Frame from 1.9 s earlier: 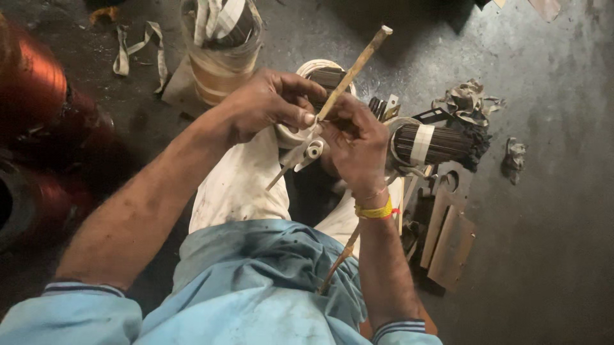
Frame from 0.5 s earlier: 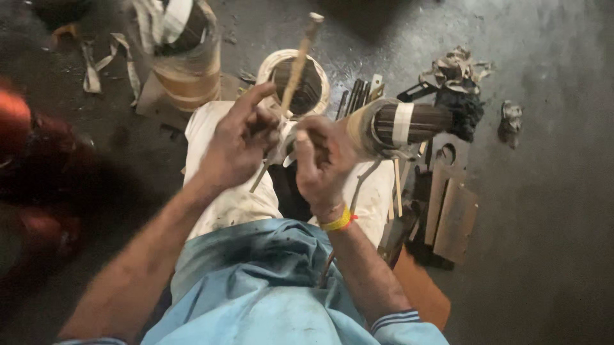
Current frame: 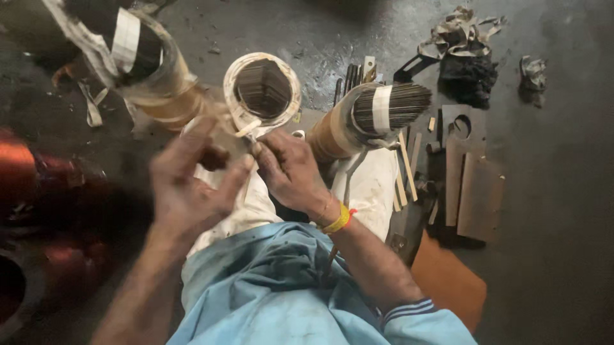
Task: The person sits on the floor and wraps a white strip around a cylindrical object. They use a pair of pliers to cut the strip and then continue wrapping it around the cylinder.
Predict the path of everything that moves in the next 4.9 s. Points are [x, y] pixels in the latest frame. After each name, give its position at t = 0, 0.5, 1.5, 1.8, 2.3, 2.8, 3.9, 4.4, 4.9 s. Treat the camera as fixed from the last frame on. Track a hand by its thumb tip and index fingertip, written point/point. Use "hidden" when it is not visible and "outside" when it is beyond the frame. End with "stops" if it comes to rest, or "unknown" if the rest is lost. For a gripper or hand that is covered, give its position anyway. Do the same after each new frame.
yellowish paper-wrapped lead wire: [223, 120] [228, 130] [236, 146] [222, 167] [222, 115] [207, 60] [213, 84] [273, 133] [249, 126]
short white tape strip: [251, 144] [253, 134] [255, 146] [248, 143] [252, 142] [255, 118] [254, 132] [241, 165] [249, 150]
left hand: [248, 159]/[235, 119] [247, 127]/[235, 129] [245, 132]/[235, 135] [250, 147]/[243, 145] [242, 146]/[232, 143] [244, 132]/[231, 129] [246, 137]/[239, 127] [258, 147]/[248, 130] unknown
right hand: [258, 148]/[256, 149] [265, 130]/[267, 150] [254, 159]/[254, 172] [259, 144]/[264, 131] [264, 151]/[268, 163] [289, 112]/[278, 133] [279, 136]/[273, 161] [244, 186]/[241, 168] [390, 233]/[383, 230]

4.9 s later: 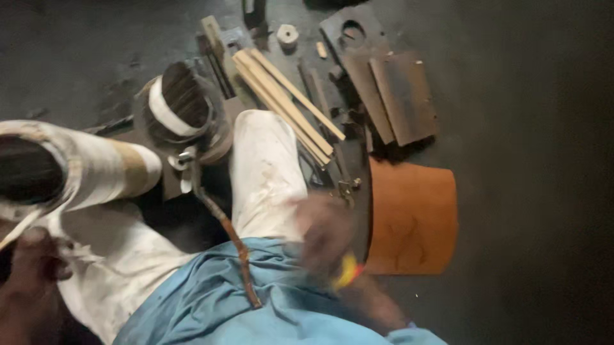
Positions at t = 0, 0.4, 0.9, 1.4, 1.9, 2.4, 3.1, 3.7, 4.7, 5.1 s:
metal pliers: [316, 176] [315, 164] [314, 155] [149, 220] [77, 195] [68, 198] [101, 227] [282, 216] hidden hidden
short white tape strip: [52, 235] [48, 218] [45, 232] [41, 232] [50, 231] [51, 234] [70, 244] outside hidden hidden
right hand: [289, 224]/[283, 222] [294, 166]/[301, 160] [306, 171]/[316, 159] [152, 249]/[158, 233] [71, 236]/[93, 212] [65, 237]/[94, 212] [115, 252]/[128, 215] [267, 216]/[267, 207] [295, 173]/[303, 158] [263, 202]/[259, 190]

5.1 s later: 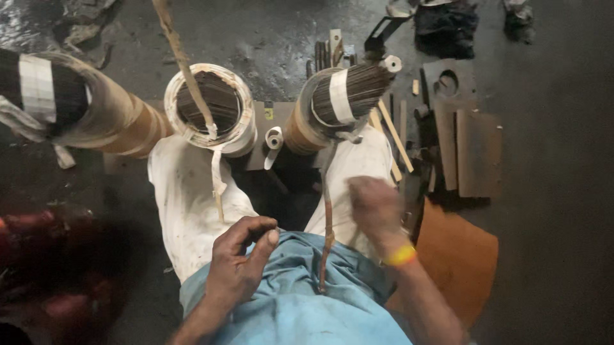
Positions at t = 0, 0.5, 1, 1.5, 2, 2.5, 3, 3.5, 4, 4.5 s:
white cotton tape roll: [274, 139] [270, 124] [348, 177] [376, 225] [367, 238] [358, 243] [372, 235] [365, 230] [378, 231] [377, 231]
left hand: [276, 237]/[274, 225] [251, 261]/[247, 249] [270, 242]/[266, 228] [355, 220]/[385, 227] [338, 205]/[359, 200] [344, 206]/[357, 207] [352, 208]/[364, 211] [353, 207]/[354, 217] [367, 222]/[357, 218] [364, 221]/[358, 218]
right hand: [356, 196]/[355, 185] [265, 139]/[258, 123] [338, 192]/[333, 165] [383, 238]/[378, 204] [363, 246]/[389, 194] [358, 253]/[388, 210] [367, 248]/[392, 204] [365, 244]/[381, 207] [360, 243]/[368, 219] [368, 242]/[370, 216]

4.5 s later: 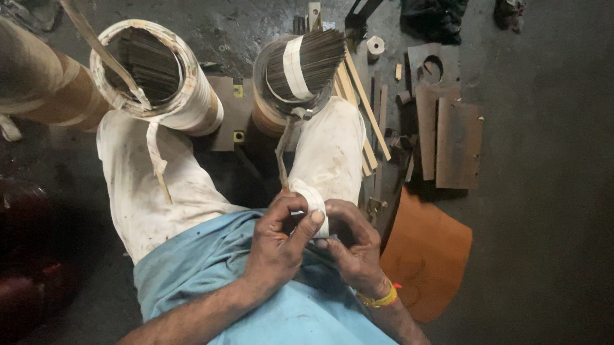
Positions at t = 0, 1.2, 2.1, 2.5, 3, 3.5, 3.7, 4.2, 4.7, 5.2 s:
white cotton tape roll: [321, 228] [322, 225] [325, 215] [338, 205] [292, 255] [261, 236] [250, 224] [261, 223] [284, 214] [342, 195]
dark brown lead wire: [281, 158] [281, 158] [281, 158] [281, 158] [278, 205] [267, 196] [273, 172] [290, 165] [278, 145] [301, 142]
left hand: [318, 218]/[313, 215] [311, 221]/[310, 214] [308, 208]/[301, 183] [273, 140]/[269, 143] [277, 138]/[295, 157] [286, 154]/[295, 158] [283, 149]/[291, 156] [283, 163]/[292, 160] [271, 154]/[284, 139] [314, 145]/[302, 114]
right hand: [325, 241]/[327, 214] [329, 246]/[347, 207] [320, 231]/[332, 199] [327, 222]/[330, 192] [313, 264]/[289, 253] [269, 236]/[257, 220] [255, 223]/[248, 209] [253, 227]/[261, 213] [280, 220]/[286, 194] [332, 198]/[338, 180]

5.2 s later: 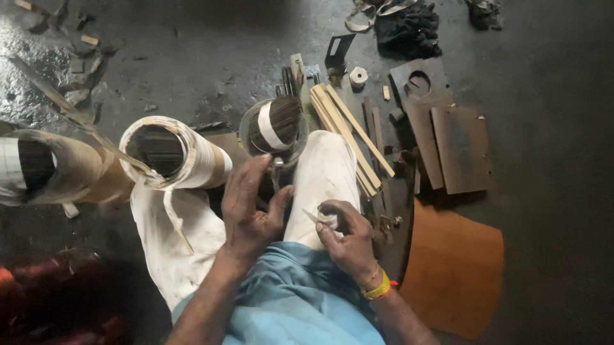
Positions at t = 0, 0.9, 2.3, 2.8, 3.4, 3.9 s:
white cotton tape roll: [329, 221] [299, 172] [309, 168] [290, 178] [287, 165] [311, 179]
dark brown lead wire: [276, 180] [276, 180] [276, 180] [250, 201] hidden hidden
left hand: [284, 185]/[267, 163] [266, 184]/[268, 159] [252, 181]/[255, 162] [252, 186]/[258, 167] [257, 172]/[256, 162] [256, 179]/[252, 171]
right hand: [320, 226]/[323, 208] [291, 183]/[297, 164] [310, 172]/[308, 156] [284, 181]/[278, 163] [278, 162]/[280, 160] [314, 173]/[309, 167]

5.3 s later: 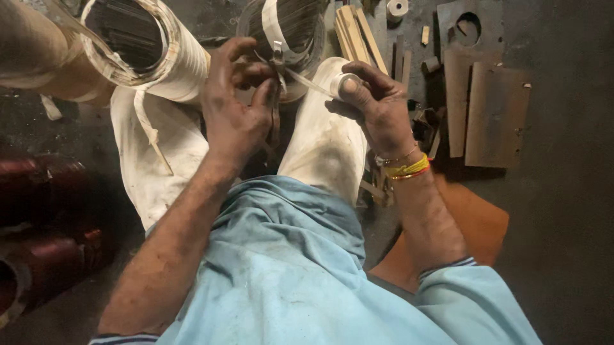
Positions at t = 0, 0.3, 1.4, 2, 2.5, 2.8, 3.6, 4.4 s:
white cotton tape roll: [345, 87] [347, 78] [351, 31] [318, 119] [296, 145] hidden hidden hidden
left hand: [270, 84]/[252, 50] [270, 75]/[262, 47] [272, 50]/[272, 26] [273, 45]/[264, 27] [281, 91]/[290, 71] [293, 99]/[290, 89] [235, 106]/[233, 87] [313, 64]/outside
right hand: [347, 84]/[343, 70] [353, 72]/[348, 58] [357, 29]/[354, 15] [317, 120]/[313, 100] [294, 142]/[287, 129] [281, 147]/[276, 135] [295, 113]/[298, 85] [315, 69]/outside

